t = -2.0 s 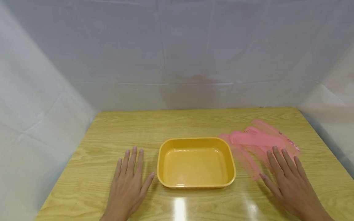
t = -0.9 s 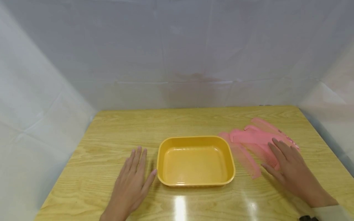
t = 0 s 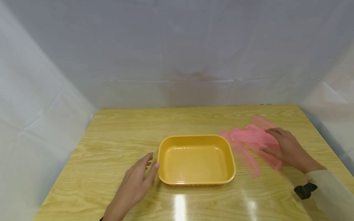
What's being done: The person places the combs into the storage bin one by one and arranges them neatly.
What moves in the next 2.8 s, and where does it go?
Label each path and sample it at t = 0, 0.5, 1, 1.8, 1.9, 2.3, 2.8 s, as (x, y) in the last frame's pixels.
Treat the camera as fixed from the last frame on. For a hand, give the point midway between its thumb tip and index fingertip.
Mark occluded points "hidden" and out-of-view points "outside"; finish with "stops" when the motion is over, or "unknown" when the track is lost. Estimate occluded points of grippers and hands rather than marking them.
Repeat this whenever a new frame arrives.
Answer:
right hand: (255, 140) (248, 138) (247, 136) stops

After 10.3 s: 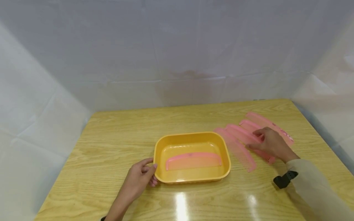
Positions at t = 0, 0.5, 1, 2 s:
pink plastic comb: (251, 141) (251, 141) (251, 141) (250, 133)

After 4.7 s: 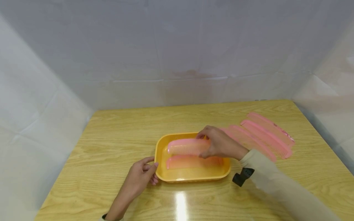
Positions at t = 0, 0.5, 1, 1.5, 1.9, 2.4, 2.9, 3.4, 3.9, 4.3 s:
pink plastic comb: hidden (195, 152) (195, 156) (195, 158) stops

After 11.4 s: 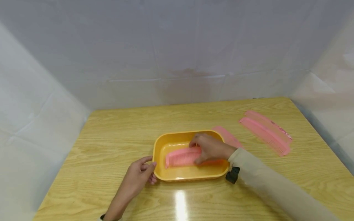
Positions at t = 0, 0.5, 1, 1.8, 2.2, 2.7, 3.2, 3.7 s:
right hand: (187, 154) (186, 155) (190, 149) (211, 134) (221, 135) (227, 137) (226, 143) (227, 145)

